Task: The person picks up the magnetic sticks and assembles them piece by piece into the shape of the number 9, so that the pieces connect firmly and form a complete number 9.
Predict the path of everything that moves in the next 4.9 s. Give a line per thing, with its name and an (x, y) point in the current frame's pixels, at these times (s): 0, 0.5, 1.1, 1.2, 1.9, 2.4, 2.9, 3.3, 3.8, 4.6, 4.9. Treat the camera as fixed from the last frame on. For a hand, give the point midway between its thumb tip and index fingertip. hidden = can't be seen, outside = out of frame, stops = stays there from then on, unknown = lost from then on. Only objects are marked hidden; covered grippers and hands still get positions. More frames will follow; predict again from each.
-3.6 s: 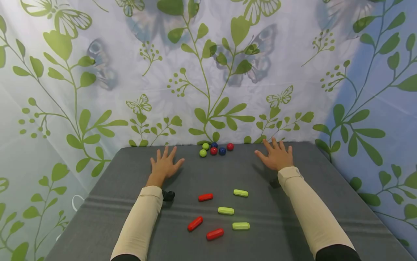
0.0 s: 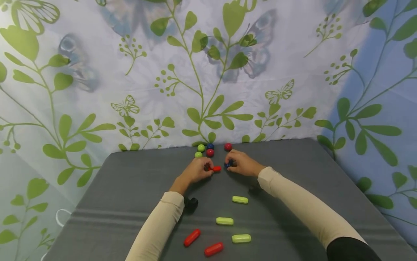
lime green magnetic ball: (198, 155) (198, 155) (198, 155) (198, 155) (198, 157) (201, 159) (207, 165) stops
left hand: (216, 171) (218, 171) (217, 171) (214, 169) (205, 159) (207, 161) (213, 167) (213, 170) (210, 168) (188, 179) (188, 184)
right hand: (230, 167) (229, 171) (229, 171) (228, 171) (218, 173) (220, 172) (220, 169) (220, 169) (221, 167) (231, 168) (231, 173)

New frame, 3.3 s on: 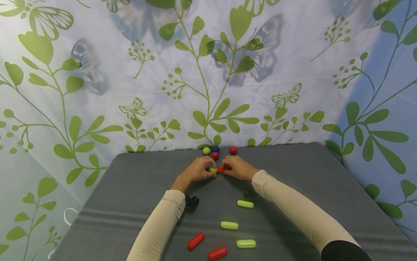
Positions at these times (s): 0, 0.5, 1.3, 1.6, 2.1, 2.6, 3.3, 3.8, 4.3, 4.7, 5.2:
lime green magnetic stick: (245, 204) (245, 204) (245, 204) (245, 204) (245, 205) (246, 206) (223, 177) (214, 177) (214, 176) (211, 178) (209, 181)
left hand: (218, 173) (215, 171) (193, 181) (193, 186) (210, 173) (220, 172) (218, 172) stops
right hand: (225, 172) (226, 170) (236, 171) (236, 176) (241, 201) (252, 210) (229, 180) (220, 179) (219, 180) (214, 181) (213, 182)

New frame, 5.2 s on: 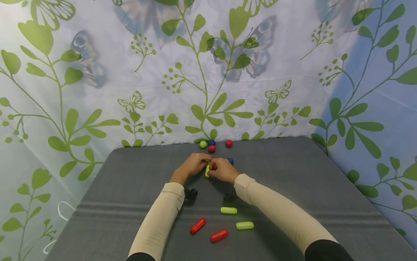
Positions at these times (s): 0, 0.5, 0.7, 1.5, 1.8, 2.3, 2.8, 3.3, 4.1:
red magnetic ball: (212, 149) (212, 149) (212, 149) (213, 147) (212, 148) (205, 146) (201, 164) (208, 178) (209, 178)
left hand: (214, 162) (212, 161) (209, 158) (217, 147) (217, 150) (209, 149) (204, 166) (211, 179) (212, 180)
right hand: (211, 172) (218, 158) (218, 157) (212, 164) stops

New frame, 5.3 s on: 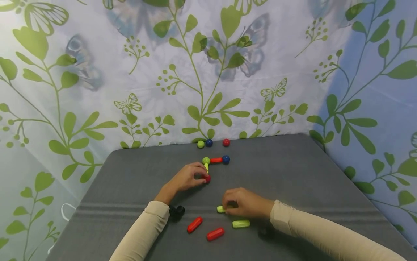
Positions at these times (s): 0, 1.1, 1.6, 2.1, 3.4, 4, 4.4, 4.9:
lime green magnetic stick: (223, 210) (216, 176) (216, 178) (216, 179) stops
lime green magnetic stick: (241, 224) (241, 224) (241, 224) (241, 224) (242, 226) (238, 175) (232, 163) (230, 165)
left hand: (210, 181) (210, 181) (210, 181) (211, 181) (225, 162) stops
right hand: (228, 213) (220, 179) (219, 180) (220, 182) (248, 229) (242, 180) (237, 166) (234, 168)

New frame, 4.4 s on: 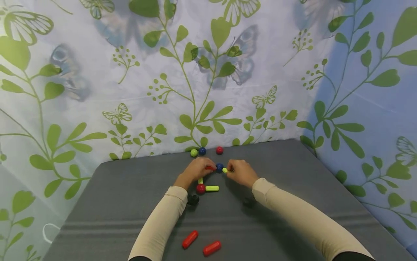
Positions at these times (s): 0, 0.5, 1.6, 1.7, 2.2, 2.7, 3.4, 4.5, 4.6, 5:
lime green magnetic stick: (226, 171) (223, 173) (221, 177) stops
red magnetic ball: (220, 150) (220, 150) (220, 150) (220, 150) (220, 152) (222, 159) (224, 187) stops
left hand: (217, 170) (217, 171) (215, 177) (216, 182) (217, 194) (215, 190) (215, 190) (218, 189) stops
right hand: (231, 174) (228, 176) (223, 148) (222, 149) (222, 154) (225, 162) (225, 189) (223, 179) stops

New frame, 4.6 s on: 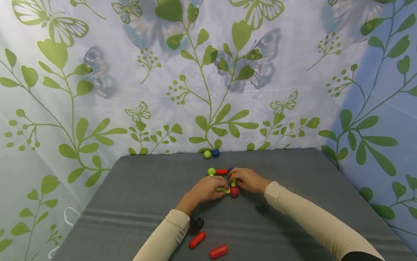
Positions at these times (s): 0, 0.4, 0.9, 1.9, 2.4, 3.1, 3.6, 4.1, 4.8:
red magnetic stick: (218, 252) (218, 252) (218, 252) (218, 252) (217, 250) (238, 199) (241, 195) (235, 198) (235, 198)
right hand: (235, 184) (236, 183) (235, 183) (232, 216) (223, 257) (241, 204) (244, 198) (236, 205) (237, 207)

